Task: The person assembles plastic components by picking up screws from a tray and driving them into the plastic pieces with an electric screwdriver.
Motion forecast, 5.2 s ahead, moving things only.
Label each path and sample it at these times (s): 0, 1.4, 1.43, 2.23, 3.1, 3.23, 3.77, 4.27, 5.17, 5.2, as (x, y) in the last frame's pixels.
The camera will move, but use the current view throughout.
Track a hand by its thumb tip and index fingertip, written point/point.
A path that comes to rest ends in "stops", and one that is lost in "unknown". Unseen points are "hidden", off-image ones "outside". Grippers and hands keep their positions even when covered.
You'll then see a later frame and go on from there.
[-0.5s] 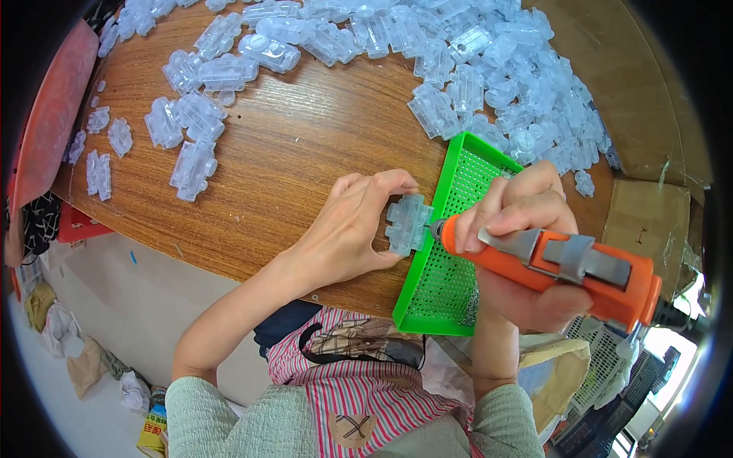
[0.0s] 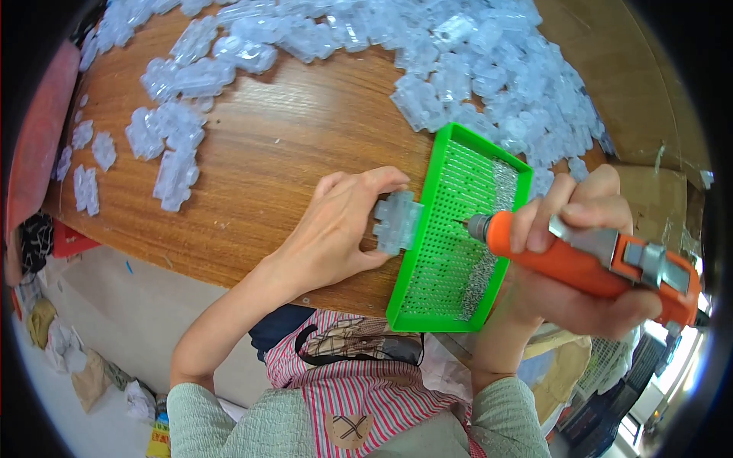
orange electric screwdriver: (590, 261) (581, 238) (580, 237) (535, 292) (592, 274) (599, 248) (591, 238) (577, 231) (571, 296) (570, 297)
clear plastic piece: (396, 222) (385, 227) (382, 228) (388, 233) (337, 169) stops
clear plastic piece: (417, 103) (417, 103) (417, 103) (417, 103) (417, 103) (417, 103) (417, 120) (379, 247) (363, 241) (363, 241)
left hand: (381, 249)/(399, 177) (372, 262)/(371, 164) (364, 263)/(367, 169) (371, 254)/(390, 187) (348, 239)/(382, 159) (361, 173)/(391, 111) (396, 127)/(394, 106) (354, 248)/(347, 241) (344, 254)/(384, 218) (346, 256)/(381, 215)
right hand: (645, 337)/(573, 207) (613, 238)/(520, 187) (612, 234)/(518, 185) (546, 418)/(481, 256) (646, 343)/(573, 221) (649, 293)/(585, 193) (632, 259)/(563, 192) (612, 241)/(542, 184) (626, 377)/(571, 261) (622, 381)/(568, 264)

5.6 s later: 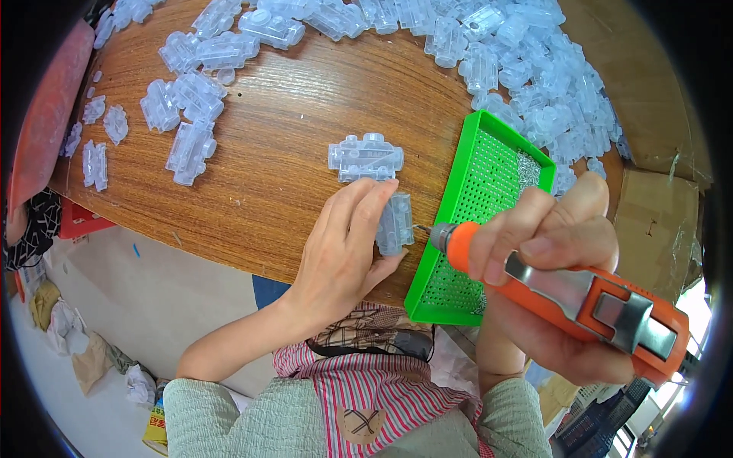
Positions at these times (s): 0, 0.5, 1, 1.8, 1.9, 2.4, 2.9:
orange electric screwdriver: (567, 295) (534, 284) (585, 288) (610, 254) (608, 246) (596, 244) (611, 283)
clear plastic piece: (393, 223) (395, 223) (384, 208) (378, 197) stops
clear plastic piece: (336, 18) (336, 18) (336, 18) (417, 226) (403, 277) (397, 258) (381, 242)
left hand: (388, 250)/(391, 179) (388, 254)/(393, 183) (372, 248)/(386, 172) (360, 223)/(385, 215) (360, 275)/(388, 274) (365, 283)/(376, 241) (352, 262)/(398, 230)
right hand: (591, 422)/(538, 253) (531, 401)/(454, 229) (596, 373)/(517, 229) (640, 276)/(580, 200) (636, 267)/(574, 195) (630, 264)/(564, 196) (646, 352)/(612, 239)

